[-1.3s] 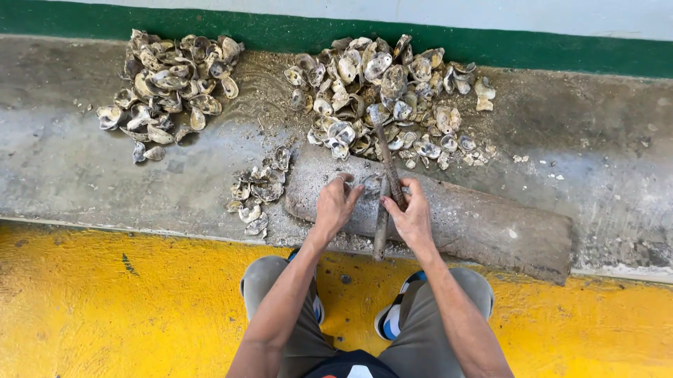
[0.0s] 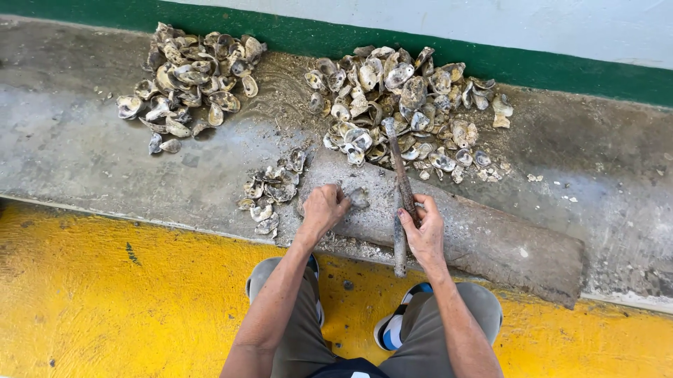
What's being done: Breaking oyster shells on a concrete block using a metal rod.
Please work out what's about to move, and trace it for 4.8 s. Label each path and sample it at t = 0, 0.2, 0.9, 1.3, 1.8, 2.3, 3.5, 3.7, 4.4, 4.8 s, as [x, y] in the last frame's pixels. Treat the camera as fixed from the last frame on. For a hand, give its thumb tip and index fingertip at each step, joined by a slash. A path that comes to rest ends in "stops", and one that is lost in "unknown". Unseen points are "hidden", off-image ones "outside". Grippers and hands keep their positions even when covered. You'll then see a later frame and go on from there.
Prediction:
hammer with rusty brown handle: [401, 172] [403, 173] [407, 175] [412, 172] [411, 172] [406, 176] [476, 166] [480, 163] [467, 162] [438, 168]
gray pointed metal rod: [400, 233] [402, 233] [403, 235] [408, 235] [406, 235] [402, 237] [452, 229] [453, 227] [443, 224] [428, 238]
long gray concrete slab: [444, 229] [444, 229] [444, 229] [441, 227] [441, 225] [441, 224] [433, 219] [434, 216] [430, 214] [437, 216]
left hand: [346, 200]/[341, 202] [334, 195]/[331, 199] [382, 191]/[382, 174] [396, 195]/[392, 167] [395, 193]/[391, 166] [393, 191]/[388, 164] [431, 267]/[452, 201] [432, 263]/[450, 196] [430, 256]/[447, 194] [353, 156]/[346, 153]
right hand: [400, 210]/[409, 200] [403, 211]/[411, 201] [405, 212]/[414, 202] [407, 214]/[417, 203] [405, 214]/[415, 202] [402, 217]/[413, 204] [458, 210]/[477, 196] [459, 208]/[480, 193] [448, 206]/[467, 192] [430, 215]/[441, 200]

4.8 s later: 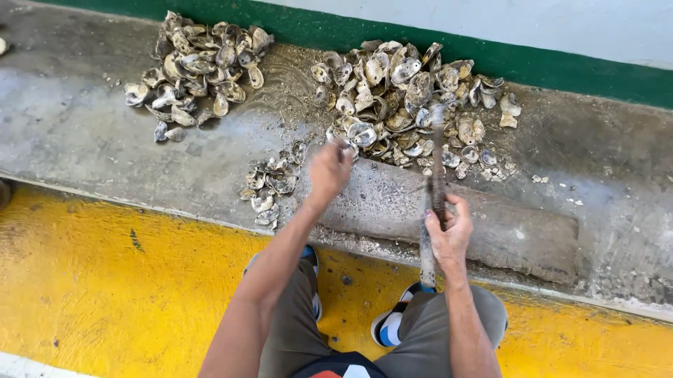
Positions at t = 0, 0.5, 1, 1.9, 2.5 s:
hammer with rusty brown handle: [439, 166] [412, 170] [407, 171] [399, 174] [399, 193]
gray pointed metal rod: [427, 235] [411, 236] [401, 233] [379, 206] [370, 200]
white oyster shell with dark spot: [346, 149] [361, 156] [379, 182] [375, 178] [375, 178]
left hand: [353, 152]/[346, 149] [355, 157]/[351, 154] [378, 189]/[378, 179] [371, 224]/[371, 205] [361, 205]/[366, 189]
right hand: [429, 213]/[440, 198] [410, 215]/[418, 198] [401, 214]/[413, 199] [407, 215]/[412, 203] [413, 235]/[417, 204]

